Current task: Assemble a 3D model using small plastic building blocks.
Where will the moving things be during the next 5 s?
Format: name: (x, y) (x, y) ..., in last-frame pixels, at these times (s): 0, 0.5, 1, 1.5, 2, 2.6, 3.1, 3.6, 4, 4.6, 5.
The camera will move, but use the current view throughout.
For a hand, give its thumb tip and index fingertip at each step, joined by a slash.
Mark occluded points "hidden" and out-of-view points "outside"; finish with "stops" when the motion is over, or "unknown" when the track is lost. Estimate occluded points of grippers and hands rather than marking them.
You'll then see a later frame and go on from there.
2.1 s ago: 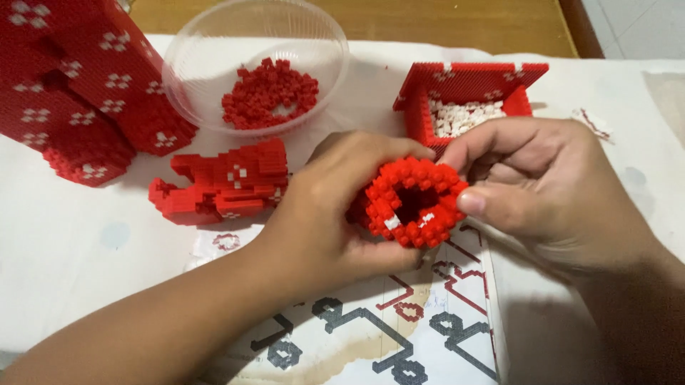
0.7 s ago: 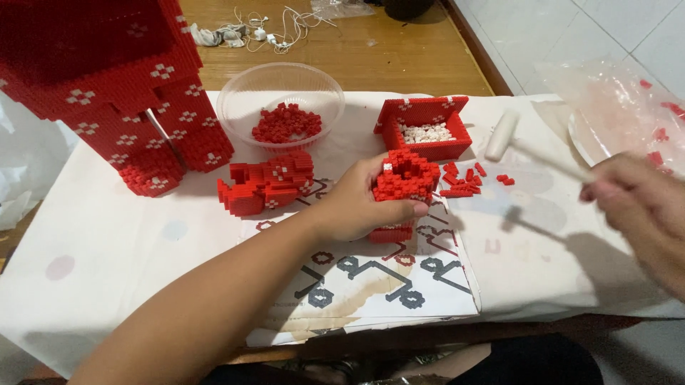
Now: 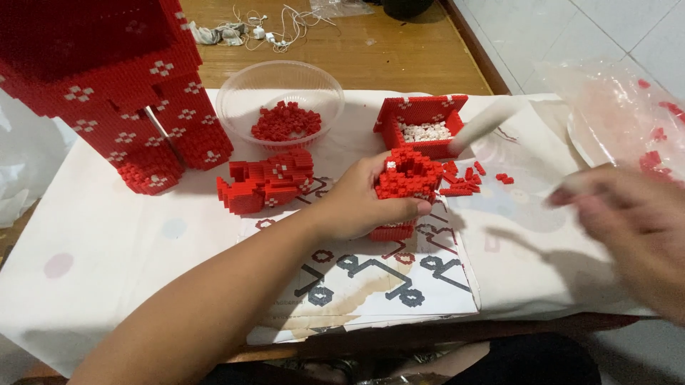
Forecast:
hollow red block model piece: (406, 190) (408, 191) (410, 191) (410, 191) (384, 169) (375, 155) (381, 164) (359, 144) (356, 146) (385, 175) (371, 163)
small white mallet: (514, 144) (511, 149) (518, 140) (541, 118) (477, 215) hidden hidden hidden hidden (426, 211) (426, 211)
left hand: (428, 210)/(426, 179) (426, 212)/(427, 182) (427, 212)/(432, 178) (429, 211)/(432, 177) (388, 161)/(406, 151) (367, 137)/(390, 128) (380, 154)/(396, 143) (372, 156)/(373, 145) (385, 164)/(372, 150) (392, 212)/(387, 140) (386, 206)/(371, 135)
right hand: (581, 198)/(554, 205) (587, 197)/(557, 203) (596, 192)/(572, 198) (611, 193)/(576, 197) (515, 228)/(520, 246) (408, 224)/(403, 132) (402, 225)/(399, 131) (377, 219)/(411, 151) (378, 212)/(406, 151) (422, 136)/(419, 138) (408, 144)/(415, 139)

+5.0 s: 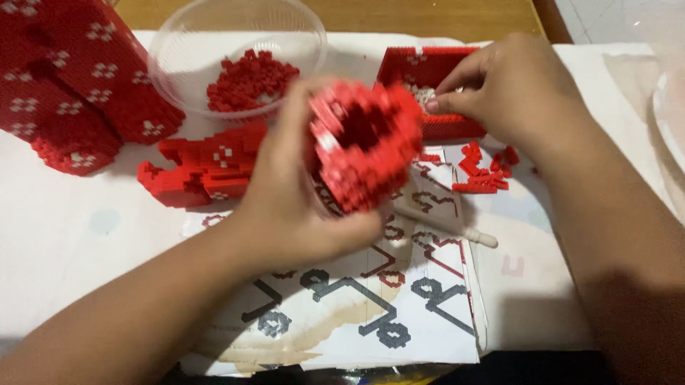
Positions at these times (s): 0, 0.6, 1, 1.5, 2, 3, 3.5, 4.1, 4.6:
hollow red block model piece: (362, 144) (350, 115) (382, 137) (385, 191) (389, 221) (395, 216) (395, 213) (393, 196) (395, 215)
tiny white block: hidden (459, 74) (487, 75) hidden hidden (453, 253) (454, 250) (450, 185) (447, 178)
left hand: (382, 210)/(364, 100) (371, 165)/(354, 81) (392, 217)/(387, 114) (384, 298)/(397, 162) (412, 275)/(418, 152) (411, 259)/(411, 152) (413, 251)/(412, 150) (413, 253)/(422, 185) (402, 215)/(413, 216)
right hand: (431, 106)/(441, 98) (454, 71)/(460, 61) (490, 80)/(504, 56) (485, 205)/(493, 180) (446, 272)/(441, 258) (459, 263)/(458, 231) (452, 258)/(453, 230) (443, 225)/(463, 166) (436, 224)/(457, 162)

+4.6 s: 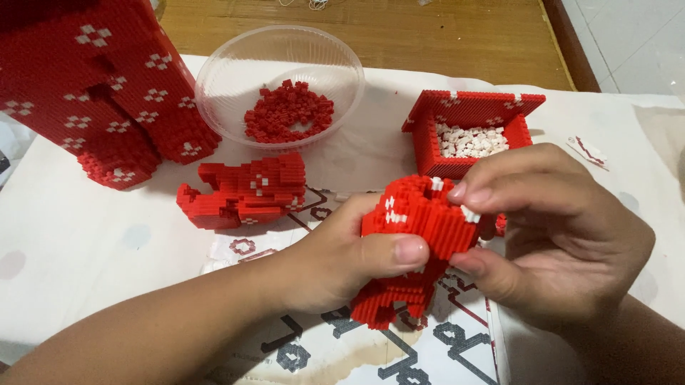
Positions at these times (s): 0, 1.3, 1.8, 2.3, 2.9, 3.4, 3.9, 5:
hollow red block model piece: (415, 246) (394, 159) (369, 164) (389, 157) (367, 173) (386, 170) (391, 214) (394, 204)
tiny white block: (470, 214) (442, 103) (416, 94) (394, 86) (343, 127) (336, 115) (350, 212) (360, 214)
left hand: (423, 248)/(432, 248) (380, 192)/(390, 129) (380, 206)/(387, 155) (408, 223)/(401, 155) (429, 243)/(408, 158) (392, 232)/(388, 167) (429, 272)/(413, 130) (435, 277)/(413, 157)
right hand: (457, 258)/(480, 200) (422, 194)/(440, 201) (449, 241)/(438, 228) (515, 163)/(536, 183) (501, 183)/(555, 207) (510, 192)/(534, 210) (524, 196)/(541, 208) (501, 205)/(520, 199)

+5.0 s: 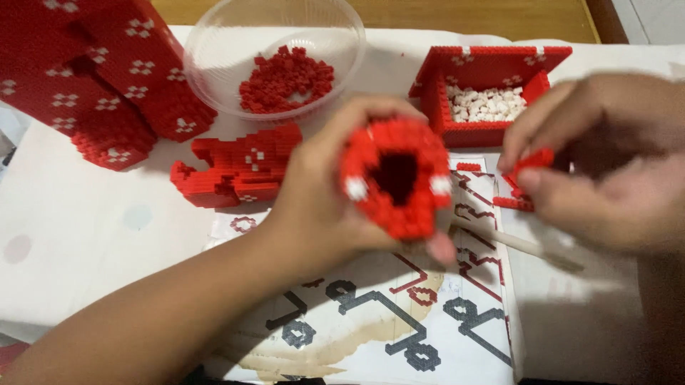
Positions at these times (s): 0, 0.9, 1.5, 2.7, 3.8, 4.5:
hollow red block model piece: (394, 176) (356, 115) (369, 119) (376, 116) (384, 121) (446, 205)
tiny white block: (355, 188) (276, 116) (286, 90) (323, 118) (340, 127) (416, 221)
small red block: (532, 164) (450, 226) (440, 236) (443, 245) (449, 249) hidden
left hand: (439, 255)/(414, 121) (412, 182)/(415, 123) (357, 142)/(400, 101) (409, 172)/(392, 94) (421, 183)/(394, 63) (451, 272)/(463, 147)
right hand: (516, 174)/(539, 165) (465, 259)/(447, 245) (456, 257)/(454, 232) (442, 272)/(473, 241) (465, 264)/(445, 251) (461, 275)/(475, 205)

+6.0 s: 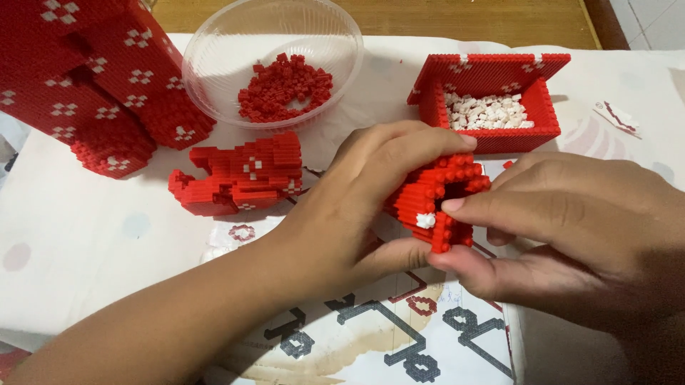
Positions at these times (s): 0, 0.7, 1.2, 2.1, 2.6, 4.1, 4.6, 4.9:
hollow red block model piece: (437, 200) (435, 196) (435, 199) (434, 199) (434, 200) (441, 199) (442, 195) (429, 181)
tiny white block: (425, 220) (428, 212) (429, 213) (428, 215) (427, 216) (432, 218) (436, 218) (412, 204)
left hand: (448, 250)/(460, 144) (446, 245)/(457, 142) (448, 245)/(457, 144) (448, 248)/(458, 144) (451, 253)/(457, 146) (453, 252)/(458, 148) (459, 251)/(459, 139) (458, 248)/(434, 122)
right hand: (435, 254)/(454, 204) (436, 240)/(452, 206) (439, 248)/(452, 207) (440, 260)/(448, 221) (443, 261)/(452, 224) (443, 247)/(456, 216) (444, 247)/(466, 206) (502, 212)/(512, 170)

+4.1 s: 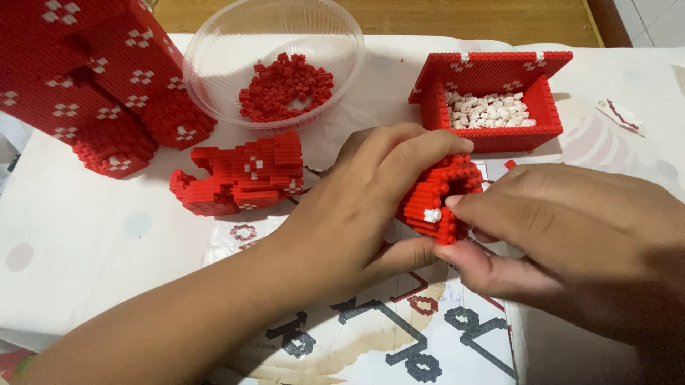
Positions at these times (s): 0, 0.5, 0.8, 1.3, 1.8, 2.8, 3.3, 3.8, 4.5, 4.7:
hollow red block model piece: (440, 198) (441, 193) (428, 179) (412, 193) (437, 180) (441, 193) (438, 182) stops
tiny white block: (431, 216) (435, 217) (411, 203) (406, 242) (424, 214) (457, 246) (456, 229) (457, 231) stops
left hand: (453, 250)/(456, 146) (458, 249)/(457, 137) (457, 247)/(433, 120) (461, 252)/(439, 97) (447, 248)/(461, 109) (443, 271)/(432, 120) (445, 256)/(426, 111) (445, 259)/(428, 111) (447, 260)/(430, 115) (448, 260)/(433, 114)
right hand: (443, 245)/(455, 214) (444, 246)/(465, 205) (502, 211)/(511, 168) (463, 260)/(453, 219) (502, 202)/(511, 184) (494, 236)/(498, 227) (492, 231)/(500, 220) (492, 232)/(492, 217) (490, 233)/(487, 221) (488, 234)/(485, 223)

